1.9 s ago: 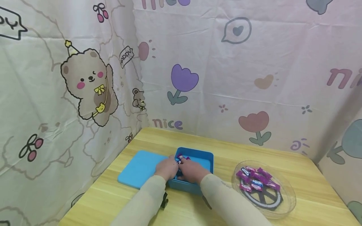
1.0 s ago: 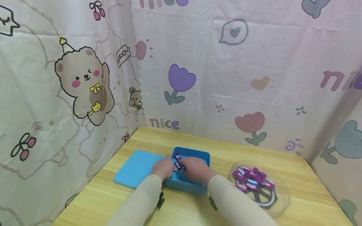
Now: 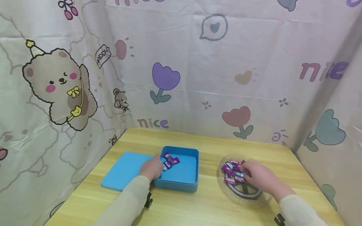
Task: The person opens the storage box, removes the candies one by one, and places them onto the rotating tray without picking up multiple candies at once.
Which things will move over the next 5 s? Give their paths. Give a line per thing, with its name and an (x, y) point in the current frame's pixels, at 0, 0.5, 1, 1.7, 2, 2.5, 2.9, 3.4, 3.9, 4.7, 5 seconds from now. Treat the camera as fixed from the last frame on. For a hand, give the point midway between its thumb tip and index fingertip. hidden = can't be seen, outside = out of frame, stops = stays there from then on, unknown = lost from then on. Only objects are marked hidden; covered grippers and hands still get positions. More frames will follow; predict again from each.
teal wrapped candy: (241, 175) (241, 184) (241, 186) stops
purple wrapped candy: (175, 161) (175, 161) (175, 161) (175, 161) (175, 161) (175, 161) (174, 161) (174, 163) (177, 169) (193, 161) (209, 160)
right hand: (240, 177) (238, 186) (237, 185) (200, 169) (185, 165) (174, 163) (170, 166) (169, 168) (173, 172) (187, 164) (203, 164)

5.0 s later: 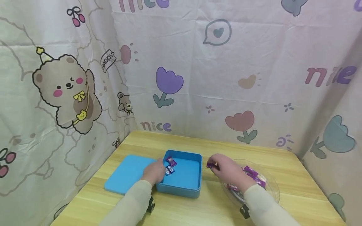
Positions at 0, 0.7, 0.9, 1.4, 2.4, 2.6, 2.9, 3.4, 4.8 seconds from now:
purple wrapped candy: (212, 165) (251, 176) (254, 186) (256, 186) (259, 190) stops
purple wrapped candy: (172, 162) (172, 162) (172, 162) (172, 162) (172, 162) (172, 162) (172, 162) (172, 163) (181, 164)
right hand: (206, 168) (247, 185) (251, 191) (253, 191) (208, 175) (195, 175) (180, 174) (167, 168) (178, 170)

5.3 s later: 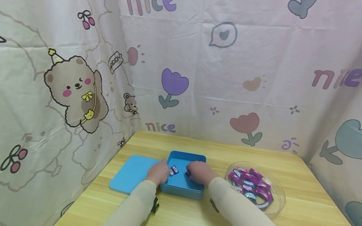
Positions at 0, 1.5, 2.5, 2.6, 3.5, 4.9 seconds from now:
purple wrapped candy: (188, 172) (233, 183) (238, 194) (239, 194) hidden (242, 199)
right hand: (185, 177) (231, 185) (234, 198) (234, 198) (197, 181) (175, 178)

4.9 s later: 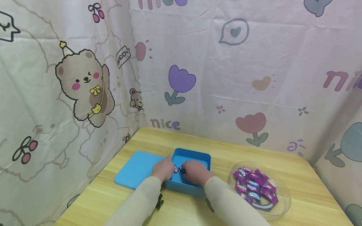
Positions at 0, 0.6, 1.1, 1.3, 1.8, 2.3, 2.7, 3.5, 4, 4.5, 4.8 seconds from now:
purple candy with blue and white label: (182, 169) (182, 172) (184, 175) (186, 176) (204, 172) (242, 182) (264, 194) (267, 201) stops
right hand: (179, 175) (178, 175) (180, 179) (182, 178) (200, 176) (240, 184) (260, 197) (263, 202) (250, 194) (217, 185) (199, 181)

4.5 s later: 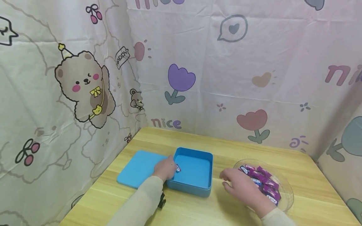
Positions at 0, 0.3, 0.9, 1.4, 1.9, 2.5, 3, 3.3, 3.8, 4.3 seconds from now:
candy with pink and white label: (178, 169) (178, 169) (178, 169) (177, 170) (178, 171) (189, 169) (213, 164) (242, 173) (258, 193) (260, 200)
right hand: (219, 183) (200, 180) (176, 171) (172, 172) (173, 171) (185, 171) (209, 168) (239, 176) (256, 199) (256, 202)

